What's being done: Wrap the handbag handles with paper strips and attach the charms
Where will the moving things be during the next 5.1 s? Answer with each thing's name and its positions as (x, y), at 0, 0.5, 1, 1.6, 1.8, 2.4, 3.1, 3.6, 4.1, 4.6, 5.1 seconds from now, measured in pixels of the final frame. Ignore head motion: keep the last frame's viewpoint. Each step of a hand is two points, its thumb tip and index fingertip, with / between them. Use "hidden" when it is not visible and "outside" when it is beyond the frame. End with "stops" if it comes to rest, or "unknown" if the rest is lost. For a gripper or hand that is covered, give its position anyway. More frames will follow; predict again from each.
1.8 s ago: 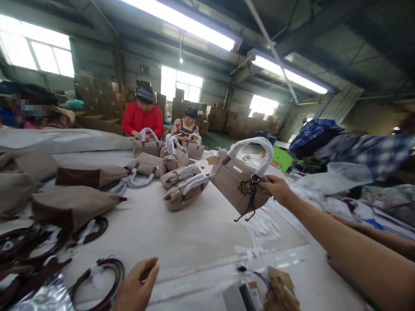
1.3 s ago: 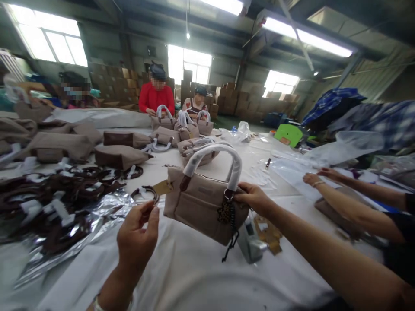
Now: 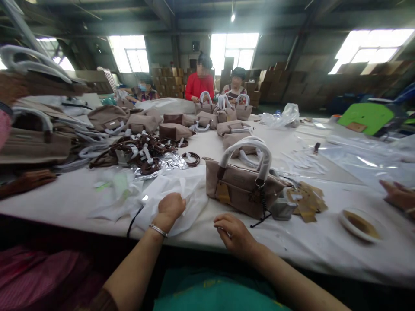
taupe handbag with white-wrapped handles: (241, 188) (241, 188) (241, 188) (241, 188) (241, 188) (241, 188) (241, 188) (241, 188) (241, 188) (238, 200) (237, 201)
white serrated paper strip: (183, 186) (222, 203) (229, 219) (237, 237) (236, 238) (227, 225) (254, 230) (238, 207) (257, 181) (254, 172) (252, 167)
left hand: (185, 198)/(180, 203) (222, 217)/(218, 225) (227, 201)/(225, 208) (236, 218)/(232, 226) (236, 220)/(231, 229) (230, 211)/(229, 201) (180, 173)/(179, 172) (240, 188)/(236, 192) (260, 145)/(261, 136) (269, 141)/(258, 150) (252, 142)/(247, 152)
right hand: (221, 230)/(213, 230) (218, 195)/(218, 202) (227, 206)/(231, 214) (241, 211)/(235, 215) (242, 214)/(236, 217) (230, 209)/(231, 212) (250, 198)/(248, 200) (242, 194)/(236, 189) (256, 174)/(255, 180) (254, 161)/(252, 159) (256, 175)/(251, 164)

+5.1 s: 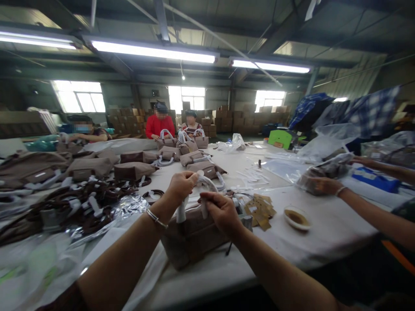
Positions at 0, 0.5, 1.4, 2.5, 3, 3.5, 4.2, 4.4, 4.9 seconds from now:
white serrated paper strip: (202, 195) (202, 181) (202, 180) (197, 183) (199, 182) (203, 174) (205, 169) stops
leopard-print charm with black cord: (219, 219) (219, 219) (219, 219) (219, 219) (219, 219) (219, 219) (224, 228) (226, 228) (228, 230)
left hand: (199, 174)/(198, 183) (199, 175)/(200, 175) (199, 175)/(199, 176) (197, 182)/(196, 181) (198, 184)/(199, 183) (207, 190)/(207, 184) (218, 241)/(219, 225) (228, 234)/(224, 225) (227, 231)/(227, 236)
right hand: (205, 202)/(201, 193) (209, 180)/(206, 187) (205, 179)/(208, 186) (198, 177)/(201, 183) (199, 173)/(198, 176) (198, 153)/(199, 157) (235, 218)/(235, 211) (235, 217)/(232, 217) (236, 225)/(233, 228)

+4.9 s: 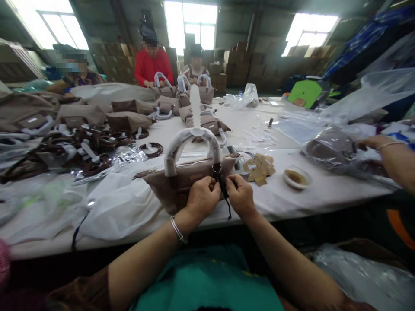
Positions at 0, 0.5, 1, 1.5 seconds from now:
leopard-print charm with black cord: (219, 182) (217, 180) (223, 187) (224, 189)
right hand: (228, 178)/(226, 181) (220, 177)/(219, 179) (223, 183)/(217, 183) (221, 186)/(220, 188)

